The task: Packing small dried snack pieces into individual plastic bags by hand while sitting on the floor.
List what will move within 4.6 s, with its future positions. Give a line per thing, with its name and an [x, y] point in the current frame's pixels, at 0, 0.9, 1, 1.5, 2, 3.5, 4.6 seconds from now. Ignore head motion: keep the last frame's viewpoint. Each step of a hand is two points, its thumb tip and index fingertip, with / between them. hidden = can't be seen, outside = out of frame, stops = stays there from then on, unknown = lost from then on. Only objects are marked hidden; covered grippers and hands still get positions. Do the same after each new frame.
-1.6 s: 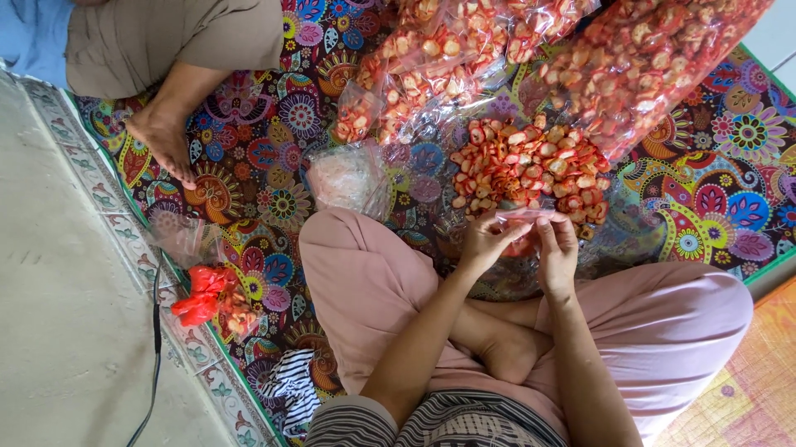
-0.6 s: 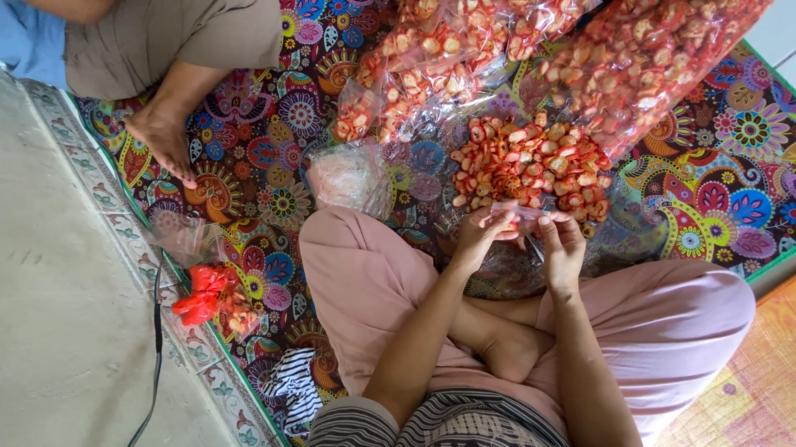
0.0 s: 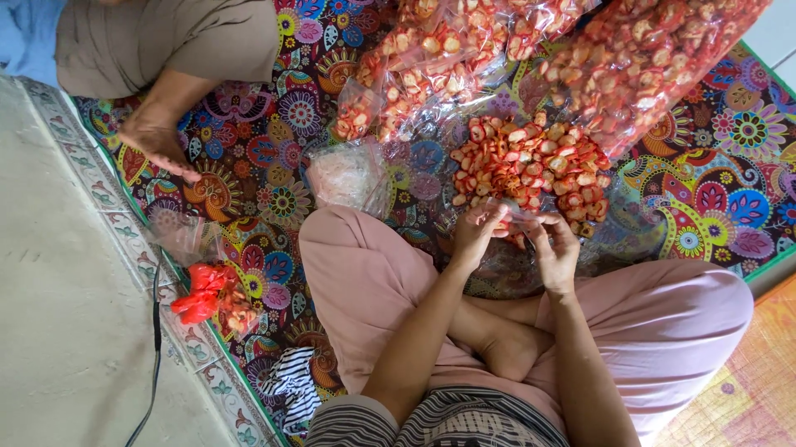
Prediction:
small clear zip bag: [514, 225] [520, 228] [520, 228] [519, 228] [517, 232] [492, 251] [431, 62]
left hand: [505, 206]/[505, 210] [526, 225]/[521, 218] [527, 226]/[523, 219] [523, 222]/[520, 216] [521, 223]/[517, 224] [494, 231]/[491, 242] [433, 81]/[436, 68]
right hand: [532, 221]/[532, 221] [528, 223]/[528, 228] [525, 224]/[526, 228] [526, 220]/[526, 228] [522, 228]/[523, 233] [516, 254]/[516, 264] [534, 230]/[529, 241]

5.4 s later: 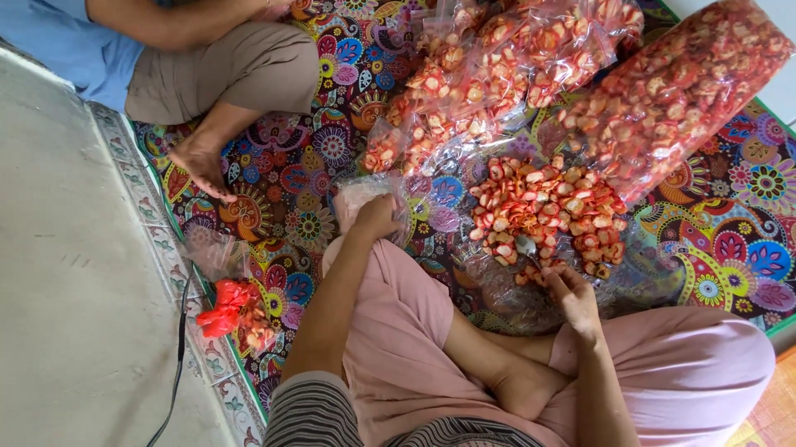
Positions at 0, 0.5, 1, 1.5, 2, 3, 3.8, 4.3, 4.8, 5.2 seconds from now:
small clear zip bag: hidden [352, 189] [528, 256] [549, 258] [544, 235] [507, 236] [455, 228] stops
metal spoon: [532, 256] [532, 256] [532, 256] [532, 256] [532, 256] [532, 256] [566, 268] [614, 239] [621, 235] [641, 239]
left hand: [403, 227]/[392, 211] [347, 191]/[342, 183] [519, 254]/[523, 246] [531, 255]/[535, 252] [545, 261]/[526, 284] [526, 227]/[517, 213] [473, 223]/[464, 214] stops
right hand: [543, 269]/[540, 281] [544, 269]/[540, 280] [538, 272]/[540, 251] [557, 263]/[567, 256] [563, 260]/[572, 239] [506, 272]/[507, 268] [573, 282]/[570, 265] [649, 247]/[634, 250] [629, 247]/[626, 237] [652, 255]/[652, 242]

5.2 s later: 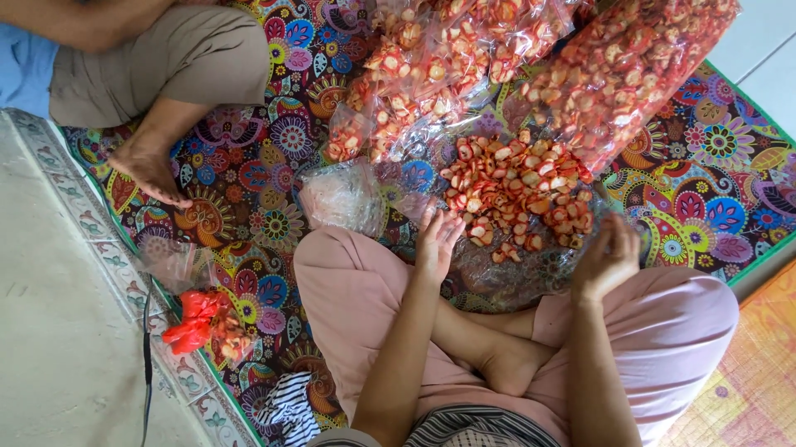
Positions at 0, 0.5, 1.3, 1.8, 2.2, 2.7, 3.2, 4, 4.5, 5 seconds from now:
small clear zip bag: [422, 209] [422, 209] [419, 209] [427, 211] [451, 211] [468, 213] [437, 229] [443, 228] [446, 226] [460, 209]
metal spoon: [599, 209] [565, 215] [583, 231] [550, 225] [560, 223] [506, 210] [570, 185] [577, 200] [553, 216] [563, 214]
left hand: [438, 208]/[433, 198] [437, 208]/[432, 198] [430, 204]/[430, 199] [435, 200]/[443, 200] [455, 189]/[466, 196] [456, 194]/[470, 204] [428, 211]/[439, 216] [432, 214]/[444, 211] [435, 210]/[449, 211] [450, 189]/[464, 199]
right hand: [610, 223]/[609, 210] [579, 221]/[576, 214] [616, 225]/[615, 209] [576, 222]/[575, 217] [600, 221]/[604, 211] [540, 212]/[538, 203] [596, 201]/[593, 193] [607, 210]/[605, 204] [577, 215]/[575, 209] [595, 211]/[597, 202]

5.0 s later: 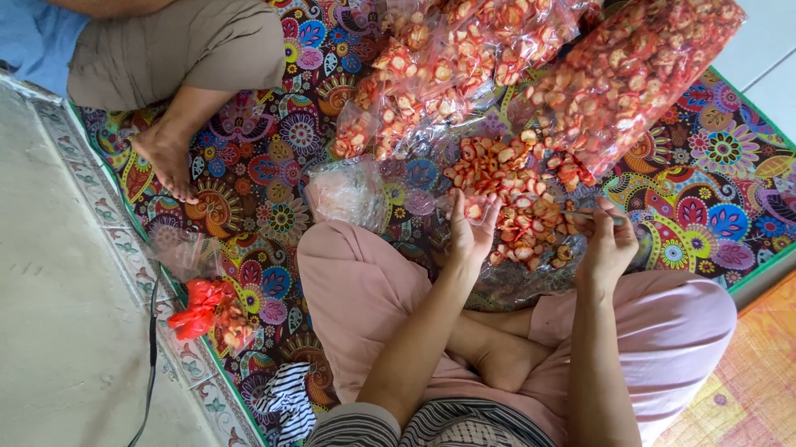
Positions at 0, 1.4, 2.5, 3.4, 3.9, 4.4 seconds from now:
small clear zip bag: [466, 209] [462, 206] [470, 211] [455, 205] [443, 212] [465, 212]
metal spoon: [570, 214] [547, 204] [509, 209] [515, 225] hidden hidden
left hand: [457, 188]/[470, 199] [448, 189]/[460, 200] [449, 189]/[470, 197] [456, 202]/[461, 207] [437, 202]/[448, 209] [484, 210]/[475, 202]
right hand: [601, 212]/[603, 204] [580, 206]/[576, 202] [544, 223]/[537, 214] [541, 237]/[534, 234] [536, 233]/[528, 232] [472, 246]/[486, 242]

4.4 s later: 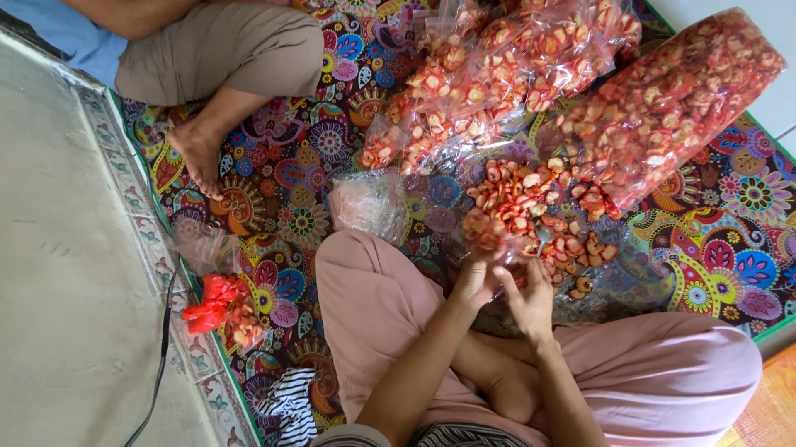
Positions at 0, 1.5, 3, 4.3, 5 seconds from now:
small clear zip bag: [488, 236] [496, 257] [510, 255] [520, 262] [518, 268]
left hand: [507, 235]/[498, 226] [507, 228]/[508, 231] [497, 232]/[501, 234] [516, 251]/[515, 249] [526, 264]/[523, 258]
right hand: [493, 270]/[506, 268] [518, 269]/[519, 267] [523, 268]/[527, 264] [542, 259]/[545, 260] [531, 262]/[533, 261]

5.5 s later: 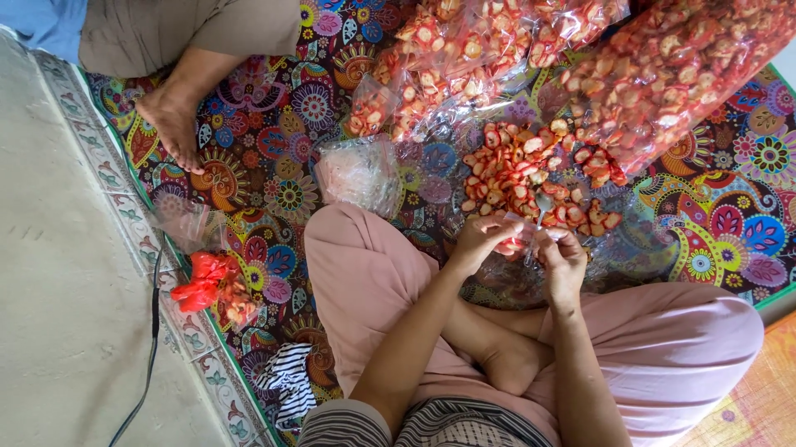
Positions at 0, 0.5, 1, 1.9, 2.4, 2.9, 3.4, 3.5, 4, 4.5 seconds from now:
small clear zip bag: [517, 240] [513, 245] [511, 250] [367, 50] hidden hidden hidden hidden hidden hidden
small clear zip bag: hidden hidden hidden hidden hidden hidden [347, 165] [345, 164] [501, 237] [536, 236]
left hand: [522, 227]/[519, 226] [521, 229]/[521, 229] [521, 235]/[518, 235] [373, 49]/[374, 43] [393, 124]/[384, 123] [384, 194]/[377, 188] [349, 170]/[332, 163] [359, 171]/[320, 150] [493, 225]/[492, 204] [503, 227]/[503, 230]
right hand: [542, 234]/[542, 235] [528, 237]/[528, 234] [523, 246]/[518, 244] [549, 244]/[540, 251] [548, 238]/[541, 245] [544, 241]/[537, 246] [544, 241]/[538, 246] [543, 241]/[537, 247] [542, 252]/[520, 233] [573, 232]/[571, 231]

